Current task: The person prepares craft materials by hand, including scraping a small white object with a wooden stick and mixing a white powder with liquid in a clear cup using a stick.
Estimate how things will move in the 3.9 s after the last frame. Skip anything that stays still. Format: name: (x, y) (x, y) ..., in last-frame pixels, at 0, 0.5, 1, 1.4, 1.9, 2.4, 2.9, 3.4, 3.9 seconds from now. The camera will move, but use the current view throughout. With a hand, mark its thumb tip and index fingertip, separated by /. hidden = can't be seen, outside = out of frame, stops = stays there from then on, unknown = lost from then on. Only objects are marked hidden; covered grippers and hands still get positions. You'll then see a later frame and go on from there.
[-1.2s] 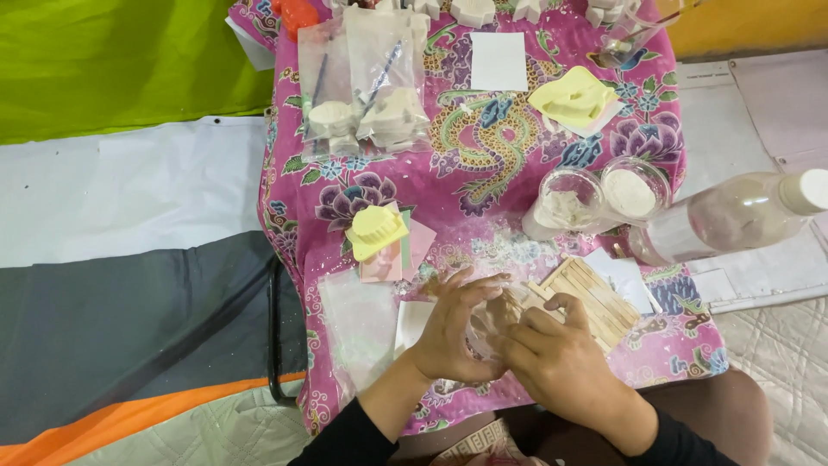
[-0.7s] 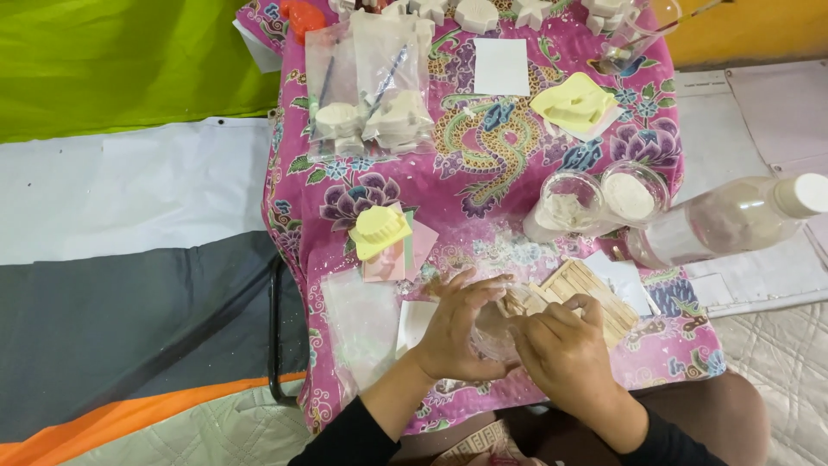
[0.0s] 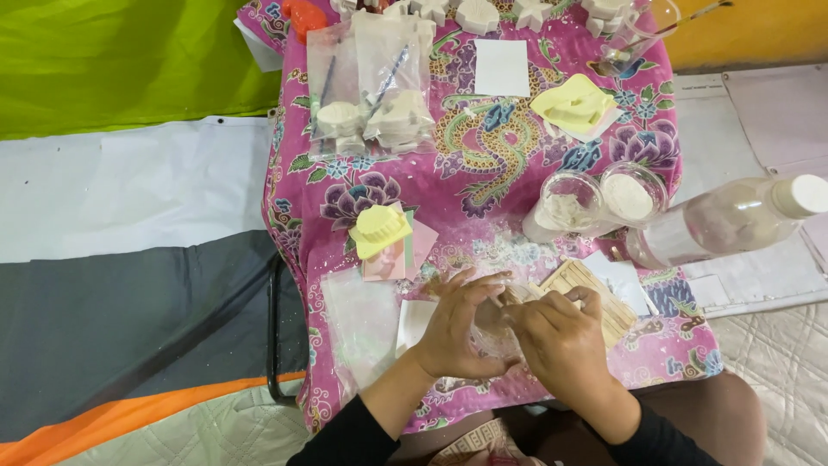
right hand: (516, 320)/(510, 317) (516, 333)/(504, 327) (519, 347)/(510, 338) (518, 325)/(513, 324) (516, 320)/(520, 323) (522, 323)/(516, 320) (516, 332)/(505, 324) (521, 321)/(513, 315) (522, 311)/(522, 313)

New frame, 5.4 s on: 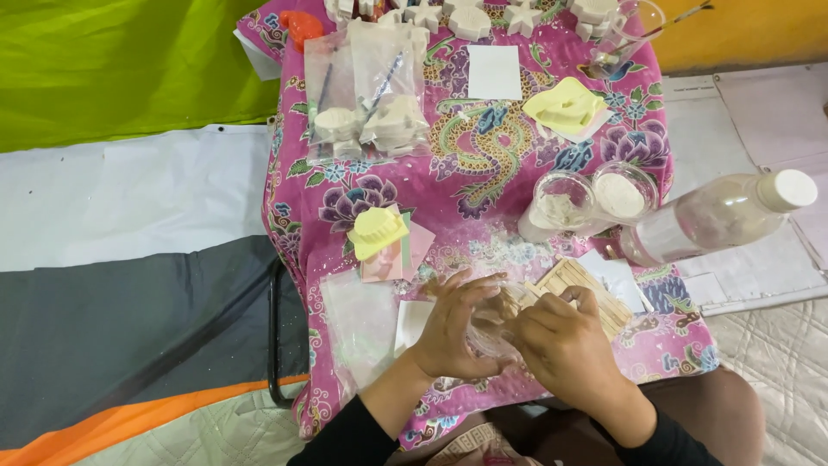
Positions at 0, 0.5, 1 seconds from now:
right hand: (519, 341)/(506, 333) (512, 321)/(516, 327) (620, 232)/(652, 212)

